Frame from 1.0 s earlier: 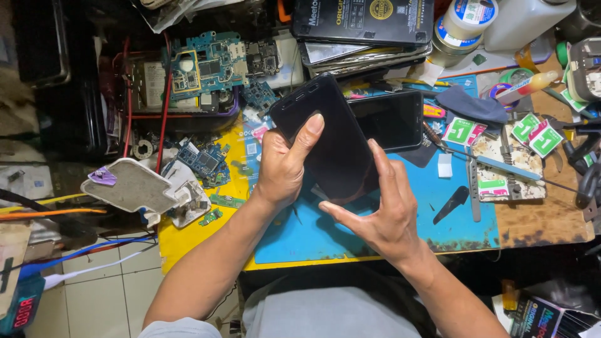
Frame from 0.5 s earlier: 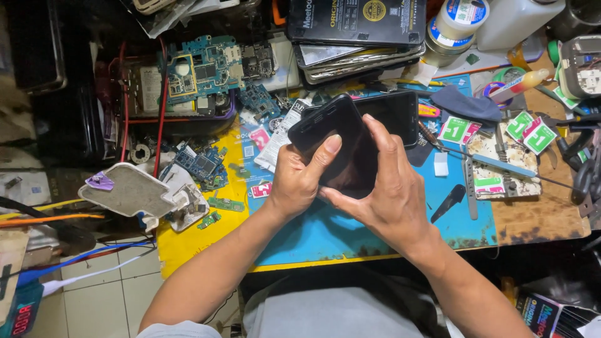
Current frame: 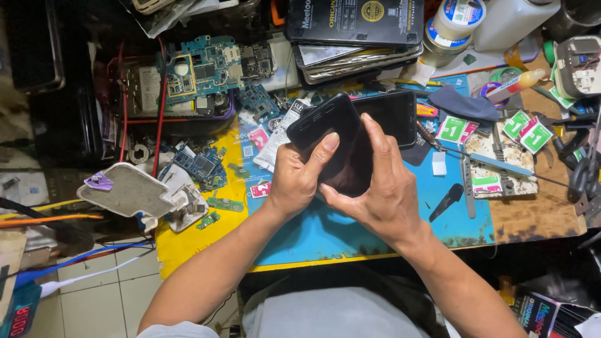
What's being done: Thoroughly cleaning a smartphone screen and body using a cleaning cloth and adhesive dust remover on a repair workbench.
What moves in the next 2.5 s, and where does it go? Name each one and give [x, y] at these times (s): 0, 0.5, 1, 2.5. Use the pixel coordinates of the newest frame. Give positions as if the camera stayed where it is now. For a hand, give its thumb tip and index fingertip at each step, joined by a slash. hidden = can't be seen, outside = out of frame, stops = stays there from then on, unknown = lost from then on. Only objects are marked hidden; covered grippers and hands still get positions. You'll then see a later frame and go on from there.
black smartphone: [336, 145] [330, 145] [335, 143] [334, 163]
left hand: [333, 139]/[343, 124] [322, 130]/[331, 124] [331, 140]/[336, 117] [336, 139]/[368, 137]
right hand: [325, 181]/[368, 120] [330, 193]/[375, 136] [333, 195]/[381, 138] [435, 183]/[457, 151]

